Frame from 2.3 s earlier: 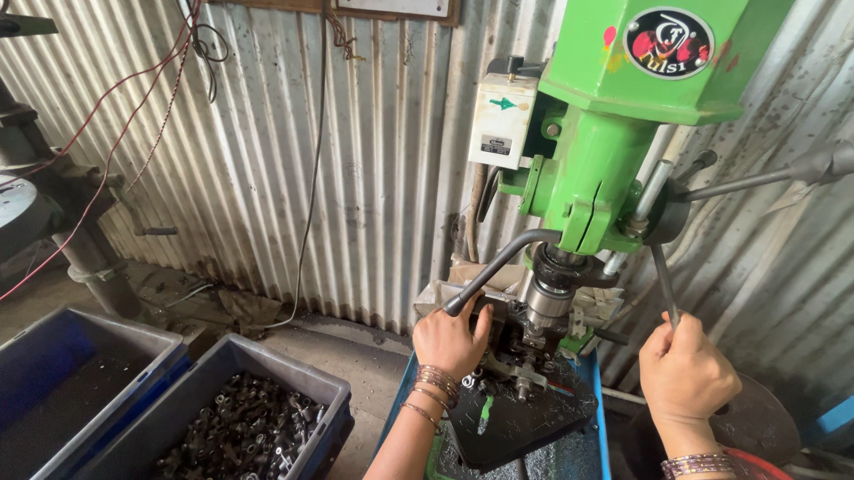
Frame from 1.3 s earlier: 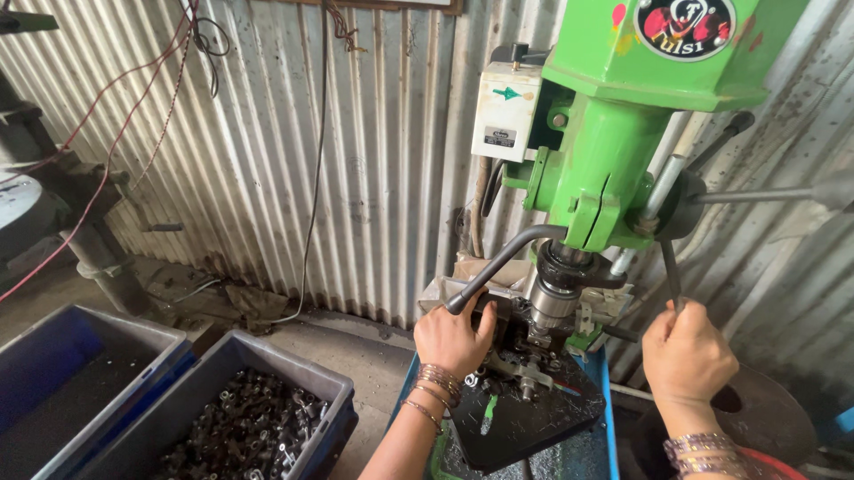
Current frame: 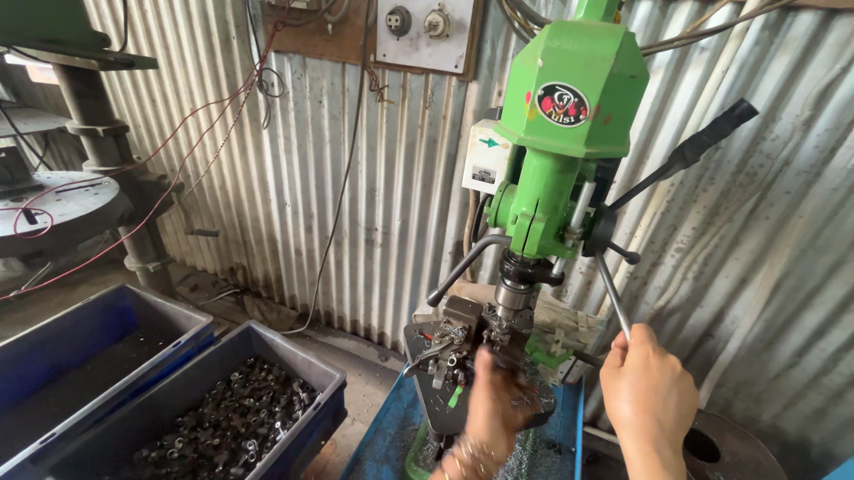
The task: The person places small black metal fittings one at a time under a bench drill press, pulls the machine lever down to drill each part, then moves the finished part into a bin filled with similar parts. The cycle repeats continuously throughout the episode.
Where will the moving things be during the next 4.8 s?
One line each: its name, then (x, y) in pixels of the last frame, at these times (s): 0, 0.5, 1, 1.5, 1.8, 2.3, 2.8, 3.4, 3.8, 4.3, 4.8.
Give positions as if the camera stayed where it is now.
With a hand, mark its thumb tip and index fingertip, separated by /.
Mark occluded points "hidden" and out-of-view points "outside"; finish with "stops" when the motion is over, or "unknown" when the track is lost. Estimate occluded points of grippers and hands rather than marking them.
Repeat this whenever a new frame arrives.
drill press feed lever: (611, 289) (611, 290) (610, 287) (614, 292) (617, 292) (618, 292) (618, 293) (617, 297) (620, 297) (616, 303) (614, 309)
metal fixture clamp handle: (424, 357) (424, 357) (424, 357) (424, 357) (424, 357) (424, 357) (424, 357) (450, 352) (450, 361) stops
small black metal fitting: hidden hidden hidden (487, 365) (493, 355) (497, 355) (499, 345) hidden hidden hidden hidden
left hand: (483, 346)/(524, 354) (509, 410)/(498, 375) (506, 418)/(503, 395) (492, 363)/(495, 352) (491, 347)/(487, 338) (478, 354)/(496, 347) (496, 339)/(494, 341) (452, 304)/(435, 287) (459, 310)/(455, 307) (460, 310)/(457, 308) (454, 313)/(455, 310)
right hand: (621, 346)/(625, 347) (619, 341)/(625, 346) (620, 342)/(626, 345) (622, 341)/(631, 348) (625, 340)/(635, 350) (626, 344)/(633, 349) (625, 343)/(635, 348) (629, 350)/(636, 355) (621, 324)/(647, 361) (616, 330)/(627, 358) (616, 330)/(627, 356)

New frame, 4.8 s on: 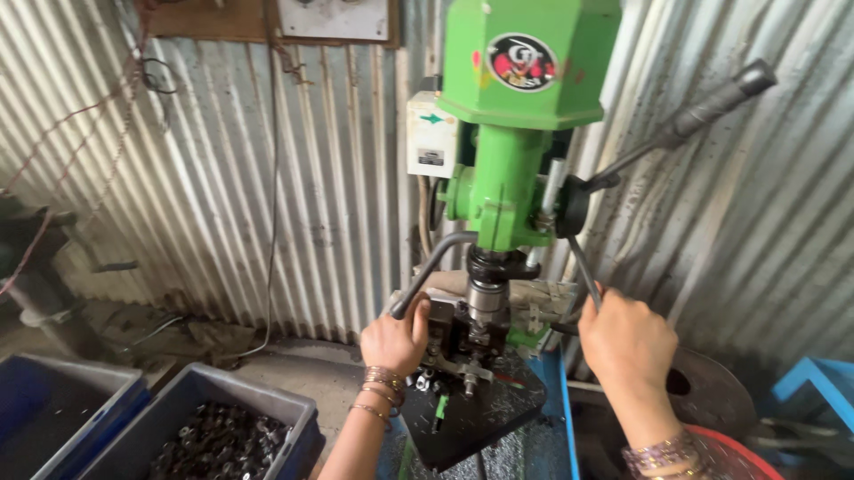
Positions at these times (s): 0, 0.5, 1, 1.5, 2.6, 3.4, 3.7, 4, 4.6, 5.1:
right hand: (591, 291)/(604, 314) (594, 290)/(608, 315) (597, 287)/(611, 315) (596, 288)/(611, 311) (605, 281)/(616, 307) (605, 280)/(618, 309) (605, 280)/(618, 306) (605, 279)/(618, 306) (600, 281)/(611, 298) (597, 283)/(609, 292)

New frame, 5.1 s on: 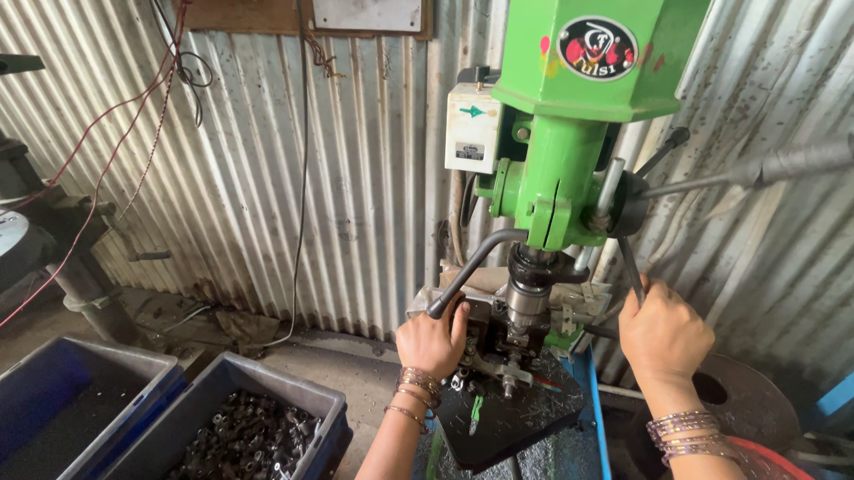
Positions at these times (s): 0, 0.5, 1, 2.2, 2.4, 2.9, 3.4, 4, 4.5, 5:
drill press feed lever: (630, 267) (623, 267) (619, 257) (609, 255) (610, 253) (612, 250) (617, 246) (626, 251) stops
metal fixture clamp handle: (472, 361) (467, 361) (435, 362) stops
small black metal fitting: hidden hidden hidden hidden hidden hidden (560, 380) (506, 339) (510, 337) hidden
left hand: (464, 304)/(460, 294) (454, 318)/(434, 317) (510, 345)/(505, 330) (515, 381)/(515, 358) (511, 379)/(518, 358) (568, 418)/(561, 405) (577, 376)/(569, 361) (489, 327)/(485, 319) (494, 319)/(492, 313) (535, 371)/(534, 352)
right hand: (636, 286)/(647, 296) (630, 292)/(640, 312) (629, 292)/(638, 309) (617, 288)/(629, 303) (618, 286)/(630, 302) (618, 280)/(630, 298) (622, 278)/(633, 293) (633, 280)/(646, 302) stops

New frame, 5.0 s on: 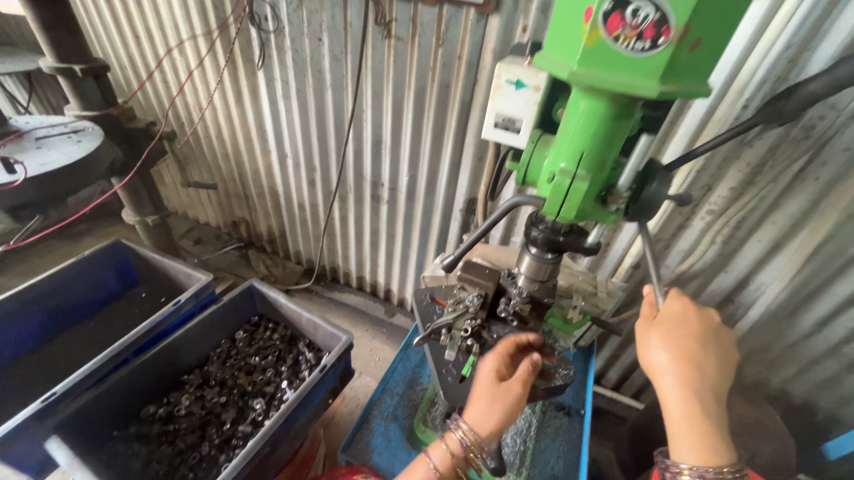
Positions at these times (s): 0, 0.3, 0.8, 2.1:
metal fixture clamp handle: (436, 327) (444, 320) (467, 326) (469, 332)
left hand: (533, 355)/(536, 338) (454, 274)/(439, 264) (478, 276)/(478, 271) (475, 279)/(476, 270)
right hand: (649, 291)/(662, 314) (655, 295)/(670, 322) (653, 301)/(666, 328) (655, 309)/(670, 325)

